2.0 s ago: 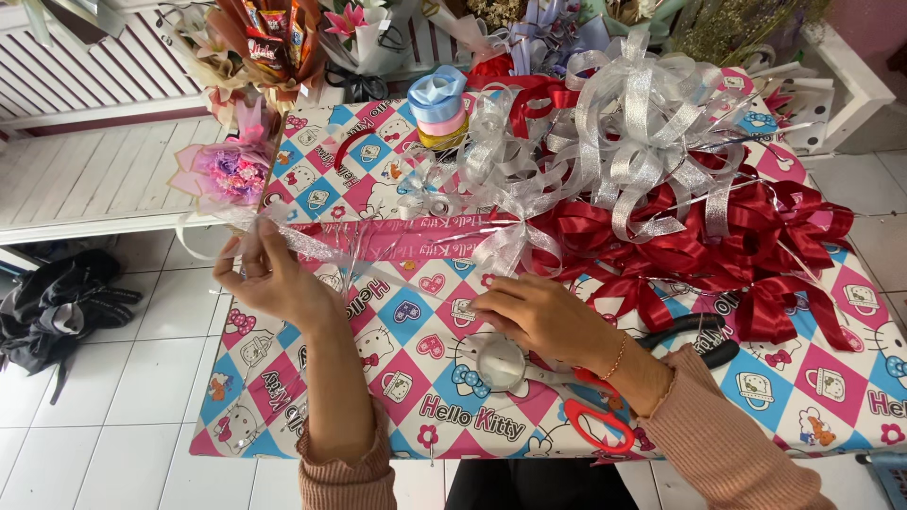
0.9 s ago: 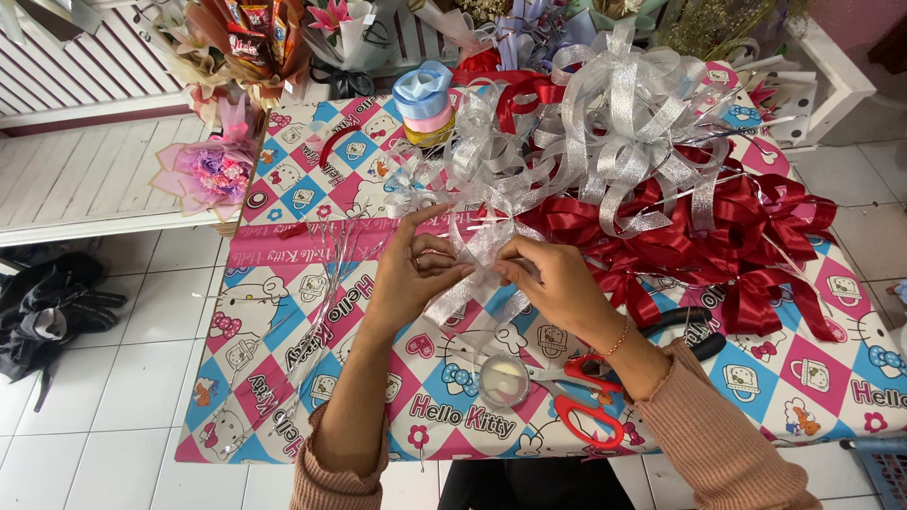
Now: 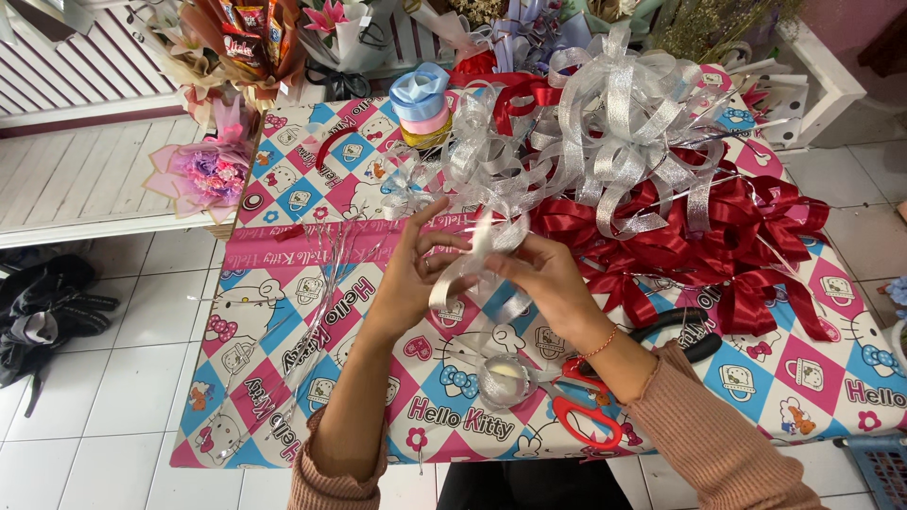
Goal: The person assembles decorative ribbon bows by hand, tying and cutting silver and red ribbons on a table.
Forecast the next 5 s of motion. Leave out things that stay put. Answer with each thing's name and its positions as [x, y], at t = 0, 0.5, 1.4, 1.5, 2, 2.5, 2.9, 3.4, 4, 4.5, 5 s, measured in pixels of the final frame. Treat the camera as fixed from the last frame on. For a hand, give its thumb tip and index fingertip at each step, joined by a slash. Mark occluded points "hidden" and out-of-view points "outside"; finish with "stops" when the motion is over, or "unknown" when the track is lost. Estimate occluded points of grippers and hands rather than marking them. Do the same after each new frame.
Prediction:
silver ribbon bow: [479, 258] [496, 228] [495, 231] [493, 232] [495, 231] [377, 213] [395, 258] [487, 253] [501, 272] [491, 266] [407, 239]
silver ribbon spool: [503, 381] [503, 381] [503, 381] [503, 381] [503, 381] [503, 381] [533, 380] [580, 260] stops
left hand: [477, 281]/[442, 198] [495, 251]/[426, 193] [488, 242]/[488, 234] [486, 246]/[481, 234] [498, 247]/[485, 238] [400, 210]/[399, 219] [399, 267]/[402, 255] [479, 259]/[480, 251] [498, 282]/[494, 274] [480, 285]/[471, 271] [393, 240]/[393, 241]
right hand: [480, 257]/[486, 258] [500, 238]/[507, 240] [500, 244]/[501, 236] [499, 244]/[499, 238] [503, 245]/[500, 236] [487, 261]/[484, 262] [503, 261]/[491, 255] [506, 242]/[506, 238] [502, 263]/[503, 245] [589, 180]/[586, 178] [503, 317]/[479, 281]

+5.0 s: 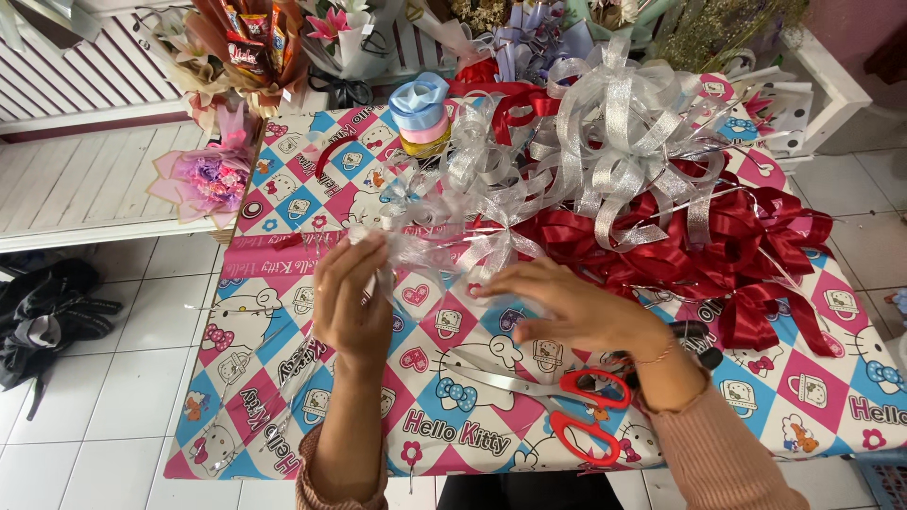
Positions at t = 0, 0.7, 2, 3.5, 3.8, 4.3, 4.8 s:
silver ribbon bow: [404, 252] [451, 266] [457, 252] [471, 248] [477, 249] [489, 259] [456, 251]
left hand: [390, 253]/[389, 255] [422, 253]/[422, 256] [462, 264]/[458, 263] [477, 260]/[474, 256] [483, 264]/[476, 250] [498, 265]/[489, 248] [462, 258]/[448, 249]
right hand: [498, 335]/[476, 294] [504, 297]/[485, 295] [478, 294]/[479, 284] [499, 264]/[496, 235] [495, 270]/[490, 249] [507, 263]/[502, 248] [470, 295]/[467, 269]

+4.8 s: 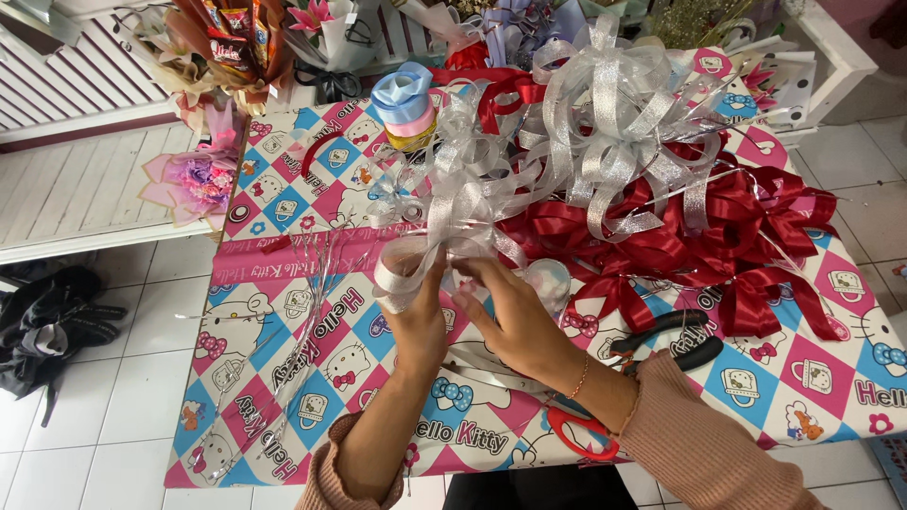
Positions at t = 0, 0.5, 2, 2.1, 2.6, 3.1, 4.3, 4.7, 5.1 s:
silver ribbon bow: [439, 248] [466, 244] [478, 249] [482, 250] [478, 244] stops
left hand: [447, 255]/[432, 246] [472, 255]/[467, 240] [474, 253]/[435, 232] [482, 259]/[439, 230] [478, 254]/[437, 228] stops
right hand: [455, 293]/[452, 267] [468, 274]/[458, 266] [487, 259]/[492, 260] [486, 255]/[494, 258] [488, 243]/[489, 246] [481, 251]/[489, 247] [493, 244]/[495, 239] [486, 243]/[489, 241] [479, 250]/[478, 248]

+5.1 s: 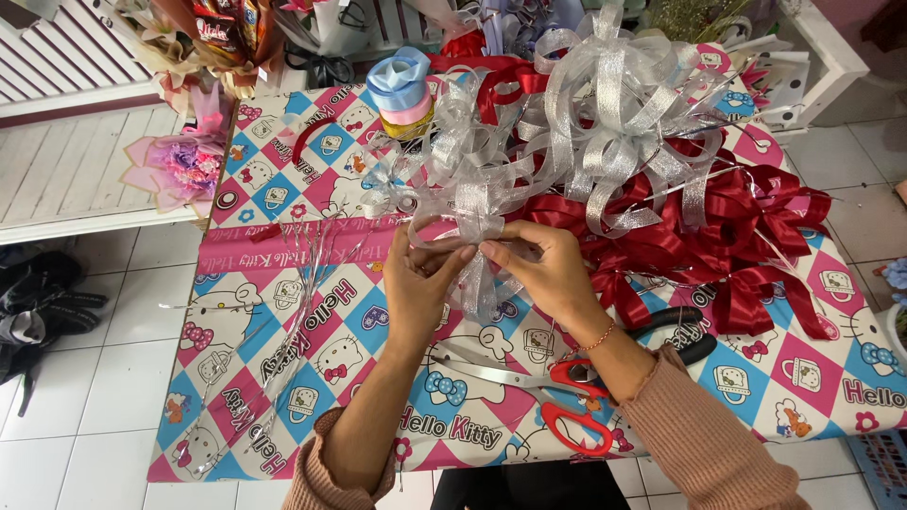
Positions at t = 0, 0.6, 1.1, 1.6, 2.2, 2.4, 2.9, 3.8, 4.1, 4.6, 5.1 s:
left hand: [477, 247]/[436, 215] [474, 246]/[432, 217] [466, 242]/[424, 210] [480, 248]/[434, 207] [482, 253]/[434, 209] [479, 251]/[431, 210] [471, 251]/[426, 208] [475, 254]/[425, 210] [491, 261]/[435, 208] [482, 257]/[420, 195] [486, 257]/[427, 202]
right hand: [480, 245]/[479, 243] [478, 241]/[481, 243] [491, 240]/[485, 237] [484, 240]/[477, 237] [484, 243]/[488, 242] [485, 242]/[487, 240] [487, 240]/[483, 241] [488, 252]/[493, 248] [492, 254]/[499, 254] [491, 249]/[487, 249] [493, 253]/[502, 257]

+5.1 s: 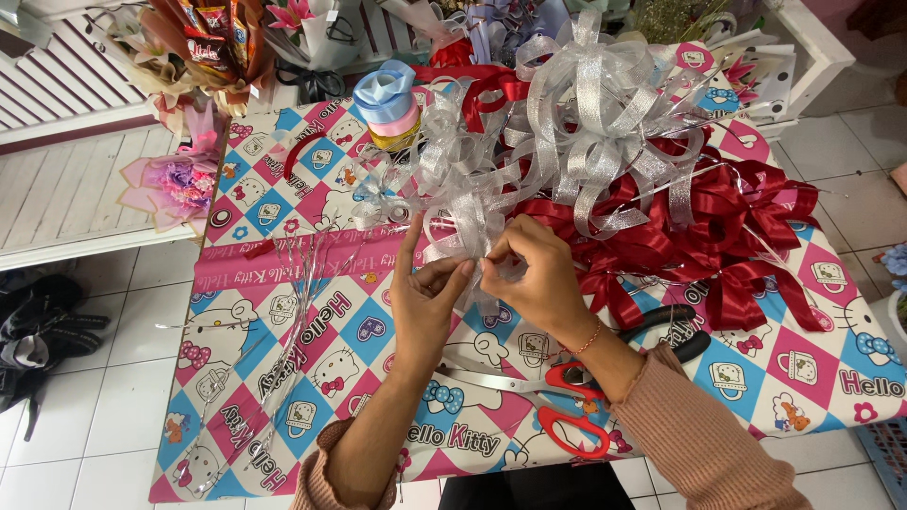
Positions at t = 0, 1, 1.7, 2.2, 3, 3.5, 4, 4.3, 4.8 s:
silver ribbon bow: [473, 241] [473, 233] [471, 229] [474, 226] [460, 232] [459, 244] [502, 246] [490, 250] [475, 264]
left hand: [475, 265]/[415, 213] [472, 265]/[470, 259] [468, 260]/[469, 264] [461, 252]/[464, 254] [455, 253]/[453, 254] [452, 260]/[440, 258] [507, 272]/[505, 264] [485, 269]/[479, 270] [471, 273]/[474, 266]
right hand: [482, 261]/[491, 264] [483, 264]/[494, 265] [478, 255]/[484, 260] [474, 260]/[469, 257] [477, 252]/[454, 254] [479, 274]/[481, 273] [290, 308]/[281, 320] [283, 308]/[281, 315] [407, 221]/[415, 213]

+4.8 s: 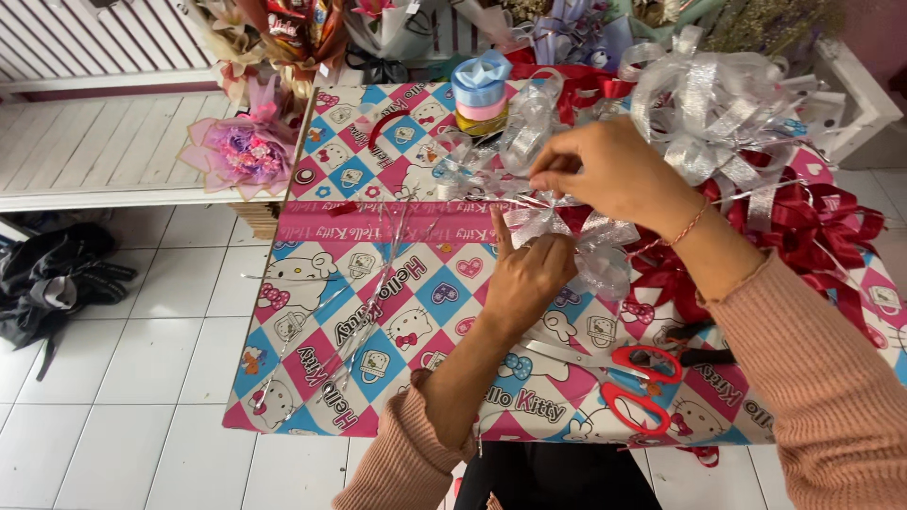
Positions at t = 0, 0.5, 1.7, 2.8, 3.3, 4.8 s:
silver ribbon bow: [567, 241] [575, 260] [555, 223] [556, 221] [550, 232] [578, 237]
silver twist tie: [513, 198] [540, 232] [583, 288] [593, 246] hidden hidden
left hand: [561, 249]/[565, 243] [590, 273]/[596, 266] [536, 235]/[538, 223] [536, 238]/[539, 227] [548, 226]/[550, 207] [567, 253]/[567, 238]
right hand: [531, 185]/[536, 180] [540, 233]/[548, 231] [620, 309]/[621, 310] [651, 266]/[655, 263] [556, 223]/[546, 220] [594, 255]/[566, 242]

